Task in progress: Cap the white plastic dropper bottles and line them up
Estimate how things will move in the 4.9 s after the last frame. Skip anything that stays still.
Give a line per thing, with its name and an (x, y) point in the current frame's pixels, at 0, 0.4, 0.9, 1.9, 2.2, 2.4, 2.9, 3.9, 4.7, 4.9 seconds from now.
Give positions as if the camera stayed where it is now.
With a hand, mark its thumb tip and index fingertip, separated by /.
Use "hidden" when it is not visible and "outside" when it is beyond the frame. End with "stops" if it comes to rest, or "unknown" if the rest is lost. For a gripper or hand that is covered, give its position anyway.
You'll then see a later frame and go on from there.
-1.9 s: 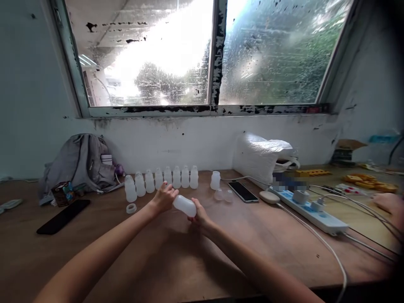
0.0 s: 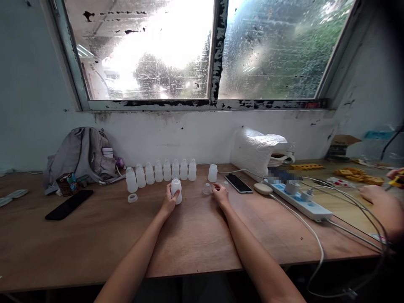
tall white plastic bottle: (176, 192) (178, 193) (183, 199) (186, 198) (185, 198) (187, 199) (186, 205) (183, 205) (190, 204) (193, 203)
clear plastic dome cap: (207, 189) (208, 184) (197, 182) (194, 185) (193, 186) (195, 188) (200, 200) (196, 204) (203, 198) (205, 198)
left hand: (179, 189)/(175, 183) (180, 189)/(179, 185) (185, 193)/(185, 190) (187, 194)/(187, 191) (184, 191)/(187, 192) (184, 192)/(187, 192) (186, 196)/(185, 193) (176, 191)/(176, 188) (188, 195)/(189, 197) (195, 208)/(193, 200)
right hand: (214, 190)/(212, 185) (205, 185)/(208, 182) (201, 182)/(202, 177) (195, 186)/(195, 181) (194, 187)/(194, 183) (201, 181)/(197, 185) (194, 189)/(190, 195) (193, 186)/(191, 199) (199, 184)/(198, 193) (201, 184)/(201, 191)

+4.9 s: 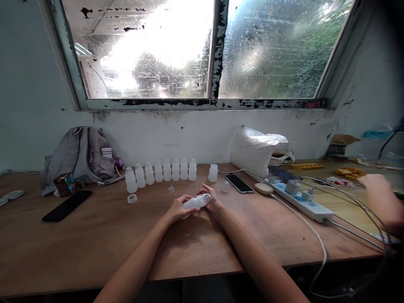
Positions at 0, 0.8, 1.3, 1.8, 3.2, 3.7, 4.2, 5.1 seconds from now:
tall white plastic bottle: (194, 204) (194, 206) (173, 188) (188, 189) (202, 171) stops
clear plastic dome cap: (206, 199) (205, 203) (164, 176) (187, 178) (203, 162) stops
white screw collar ring: (132, 199) (132, 199) (132, 199) (132, 199) (132, 199) (137, 197) (168, 197) (170, 190)
clear silicone dropper tip: (171, 189) (171, 189) (171, 189) (171, 189) (171, 189) (175, 186) (181, 184) (173, 190)
left hand: (196, 209)/(194, 200) (194, 215)/(195, 200) (175, 186)/(172, 186) (186, 196)/(179, 187) (158, 191)/(152, 185) (158, 194)/(152, 189) (174, 196)/(170, 189) (174, 193)/(172, 185)
right hand: (202, 184)/(202, 191) (197, 188)/(193, 196) (191, 190)/(187, 192) (188, 197)/(190, 189) (178, 187)/(179, 185) (176, 184)/(178, 184) (182, 183)/(184, 183) (179, 195)/(174, 187)

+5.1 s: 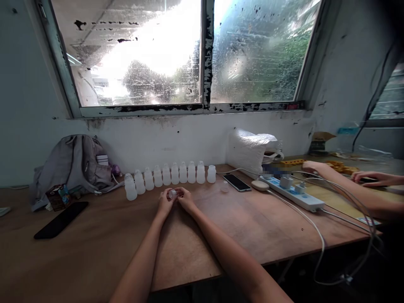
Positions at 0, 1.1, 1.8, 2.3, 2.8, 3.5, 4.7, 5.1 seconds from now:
white screw collar ring: (171, 194) (174, 194) (175, 195) (176, 195) (177, 195) (179, 194) (178, 196) (179, 198)
left hand: (175, 197)/(172, 190) (177, 199)/(174, 190) (175, 199)/(177, 191) (175, 201)/(178, 194) (187, 203)/(192, 194) (178, 195)/(178, 195) (174, 197)/(175, 193) (175, 196)/(174, 193)
right hand: (180, 199)/(174, 191) (180, 192)/(179, 188) (178, 194)/(179, 193) (179, 194)/(181, 194) (186, 192)/(188, 193) (182, 194)/(182, 192) (181, 196)/(179, 192) (183, 192)/(181, 190)

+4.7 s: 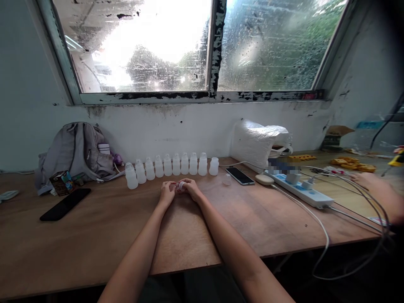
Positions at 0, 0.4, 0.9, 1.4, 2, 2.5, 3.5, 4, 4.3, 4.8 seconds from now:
left hand: (175, 187)/(176, 184) (176, 187)/(175, 184) (170, 184)/(169, 180) (169, 182)/(169, 179) (178, 192)/(175, 181) (174, 187)/(173, 178) (179, 188)/(177, 180) (177, 188)/(180, 180) stops

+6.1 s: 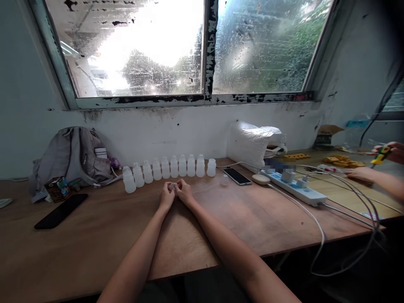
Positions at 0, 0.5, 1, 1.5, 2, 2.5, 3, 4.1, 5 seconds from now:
short white plastic bottle: (211, 168) (211, 168) (211, 168) (211, 166) (209, 169) (195, 188) (188, 189) (191, 188) (191, 191)
white screw collar ring: (173, 186) (172, 185) (172, 188) (174, 187) (173, 188) (177, 185) (181, 185) stops
left hand: (173, 189)/(173, 184) (169, 187)/(170, 183) (171, 188)/(171, 184) (174, 186)/(171, 186) (174, 186)/(172, 186) (174, 182)/(175, 183) (178, 183)/(178, 183) stops
right hand: (176, 186)/(175, 186) (176, 184)/(174, 184) (175, 190)/(172, 185) (211, 169)/(215, 161) (211, 165)/(213, 163) (193, 184)/(197, 173) (188, 195)/(187, 179) (190, 192)/(188, 181) (188, 196)/(187, 182)

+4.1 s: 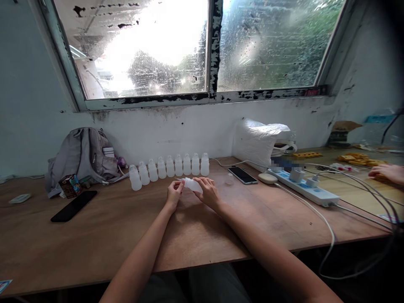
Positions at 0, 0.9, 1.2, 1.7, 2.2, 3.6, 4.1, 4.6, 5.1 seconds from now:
short white plastic bottle: (195, 186) (195, 189) (195, 190) (195, 190) (194, 191) (197, 207) (205, 207) (193, 191) (187, 190)
white screw collar ring: (187, 183) (187, 185) (187, 185) (185, 186) (185, 187) (186, 192) (191, 194) (192, 177) (187, 176)
clear silicone dropper tip: (183, 181) (182, 183) (183, 183) (181, 185) (181, 185) (181, 183) (183, 186) (192, 172) (187, 171)
left hand: (184, 181)/(184, 183) (183, 183)/(182, 180) (184, 185)/(183, 181) (181, 182)/(181, 181) (184, 182)/(184, 185) (192, 192)/(191, 188) (197, 194)/(195, 192) (185, 181)/(189, 184) (184, 179)/(191, 183)
right hand: (195, 190)/(192, 179) (193, 194)/(191, 181) (193, 195)/(192, 181) (192, 196)/(190, 182) (192, 197)/(189, 182) (197, 209)/(189, 211) (201, 204)/(198, 212) (197, 180)/(186, 189) (197, 180)/(187, 187)

